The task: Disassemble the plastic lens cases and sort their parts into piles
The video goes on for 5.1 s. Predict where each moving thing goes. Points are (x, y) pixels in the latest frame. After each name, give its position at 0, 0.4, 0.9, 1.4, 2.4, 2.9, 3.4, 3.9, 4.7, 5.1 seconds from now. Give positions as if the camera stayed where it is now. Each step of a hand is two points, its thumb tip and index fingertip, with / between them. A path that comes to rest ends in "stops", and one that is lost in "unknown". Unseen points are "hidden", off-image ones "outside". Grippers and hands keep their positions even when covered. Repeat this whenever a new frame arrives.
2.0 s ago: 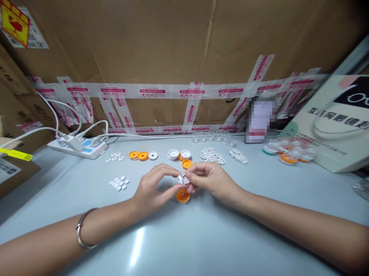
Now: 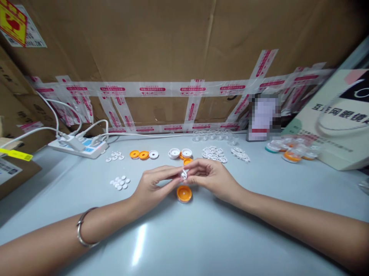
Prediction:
white lens basket flap: (184, 174) (188, 181) (185, 175) (183, 175) (186, 179) (186, 175) (187, 177) (206, 152) hidden hidden
left hand: (180, 180)/(188, 172) (182, 184)/(195, 176) (178, 179)/(190, 171) (177, 179)/(188, 169) (180, 184)/(186, 179) (181, 180)/(184, 172) (181, 183)/(187, 179) (179, 183)/(184, 178) (181, 184)/(186, 177) (182, 185)/(183, 163)
right hand: (184, 182)/(183, 172) (185, 186)/(190, 181) (183, 183)/(179, 178) (183, 180)/(177, 177) (186, 179)/(174, 179) (185, 177)/(186, 176) (188, 178)/(191, 179) (206, 151)/(209, 153) (191, 191)/(175, 188) (194, 186)/(181, 187)

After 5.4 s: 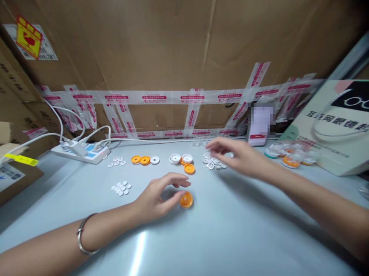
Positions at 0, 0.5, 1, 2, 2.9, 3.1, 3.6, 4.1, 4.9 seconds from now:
orange lens case cap: (186, 200) (186, 200) (186, 199) (182, 169) (178, 170) stops
white lens holder stem: (212, 167) (241, 153) hidden hidden hidden hidden hidden hidden hidden
left hand: (182, 194)/(189, 182) (182, 194)/(183, 189) (186, 211)/(184, 195) (185, 212)/(186, 198) (183, 206)/(188, 193) (183, 201)/(185, 196) (182, 198)/(182, 198) (170, 191)/(171, 196) (154, 179)/(155, 184)
right hand: (214, 155)/(208, 153) (241, 156)/(241, 154) (203, 175)/(204, 168) (182, 173)/(177, 167) (187, 209)/(192, 192) (185, 214)/(189, 194) (185, 211)/(184, 197) stops

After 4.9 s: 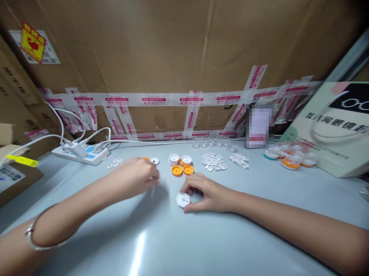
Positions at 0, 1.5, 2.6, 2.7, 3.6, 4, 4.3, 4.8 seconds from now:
white round lid with hole: (183, 199) (183, 202) (185, 203) (185, 203) (181, 203) (182, 202) (183, 200) (163, 172)
left hand: (153, 180)/(154, 185) (139, 178)/(140, 181) (183, 203)/(180, 205) (183, 203)/(180, 205) (106, 174)/(107, 178) (116, 168)/(114, 173) (168, 199)/(175, 197) (157, 176)/(157, 179)
right hand: (184, 214)/(183, 198) (185, 221)/(184, 200) (185, 220)/(188, 200) (184, 220)/(188, 200) (184, 220)/(181, 200) (185, 218)/(181, 199) (186, 214)/(180, 194) (187, 209)/(177, 182)

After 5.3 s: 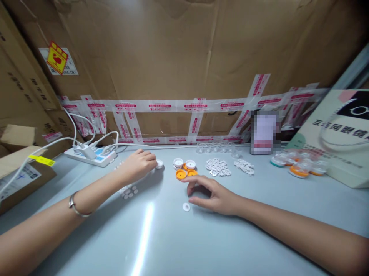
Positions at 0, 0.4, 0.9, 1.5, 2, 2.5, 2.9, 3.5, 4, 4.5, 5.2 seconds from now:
white round lid with hole: (159, 165) (164, 164) (168, 165) stops
small white washer: (186, 207) (186, 207) (148, 185) (116, 167) (117, 165) hidden hidden hidden hidden hidden hidden
teal and white lens case base: (278, 163) (278, 163) (278, 163) (278, 163) (278, 162) (243, 180) (195, 204) (190, 204) (191, 206) (188, 203) (190, 212)
clear lens case cup: hidden hidden hidden (280, 156) (281, 156) (248, 172) (199, 196) (193, 200) (194, 201) (191, 198) (194, 213)
left hand: (155, 166)/(153, 167) (164, 166)/(164, 168) (177, 195)/(179, 199) (115, 163)/(117, 165) (118, 161)/(118, 163) (118, 147)/(120, 145) (198, 220)/(188, 197) (197, 214)/(189, 207) (195, 214)/(189, 202) (193, 212)/(186, 200) (193, 224)/(193, 206)
right hand: (190, 201)/(181, 185) (191, 194)/(184, 183) (192, 190)/(185, 181) (210, 160)/(206, 159) (280, 156)/(279, 151) unknown

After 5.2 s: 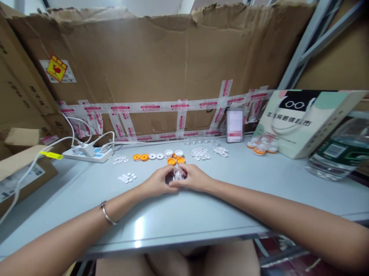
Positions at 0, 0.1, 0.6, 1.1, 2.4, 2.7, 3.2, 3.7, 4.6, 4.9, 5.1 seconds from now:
teal and white lens case base: (178, 179) (178, 178) (183, 199) (186, 203) (183, 202) stops
clear lens case cup: (179, 174) (178, 173) (184, 196) (186, 200) (183, 196) (183, 197) (182, 200) (212, 143) hidden hidden hidden
left hand: (180, 188)/(180, 178) (183, 190)/(181, 178) (187, 203)/(183, 191) (184, 207)/(186, 185) (184, 206)/(182, 187) (185, 207)/(184, 185) (185, 207)/(186, 180) (183, 209)/(183, 185) (184, 208)/(183, 184) (184, 207)/(183, 185) (183, 206)/(183, 188)
right hand: (171, 184)/(183, 176) (170, 182)/(183, 178) (177, 194)/(183, 188) (180, 197)/(179, 192) (175, 192)/(178, 185) (172, 198)/(176, 182) (178, 195)/(174, 189) (211, 141)/(210, 137) (181, 198)/(179, 191) (181, 195)/(179, 194) (180, 194)/(178, 190)

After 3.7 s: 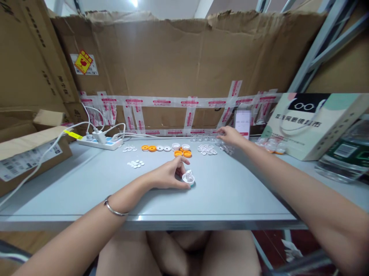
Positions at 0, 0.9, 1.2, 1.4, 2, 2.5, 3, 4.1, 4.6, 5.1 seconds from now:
white lens holder stem: (189, 176) (188, 174) (188, 175) (189, 170) (193, 158) (189, 159) (191, 164) (191, 160) (185, 155) (187, 156)
white lens basket flap: hidden hidden hidden (190, 169) (195, 158) (190, 159) (193, 164) (201, 158) (217, 146) (204, 148)
left hand: (190, 188)/(190, 168) (191, 187)/(190, 167) (191, 187)/(191, 168) (190, 186)/(190, 170) (193, 161)/(197, 160) (189, 161)/(192, 157) (191, 164)/(192, 163) (191, 163)/(195, 160) (185, 157)/(192, 153) (188, 157)/(190, 149)
right hand: (218, 136)/(217, 132) (188, 179)/(187, 173) (189, 175)/(187, 174) (188, 172)/(187, 169) (193, 164)/(201, 154) (193, 158)/(190, 160) (190, 164)/(188, 163) (199, 151)/(203, 154) (214, 144)/(217, 147) (203, 145)/(205, 148)

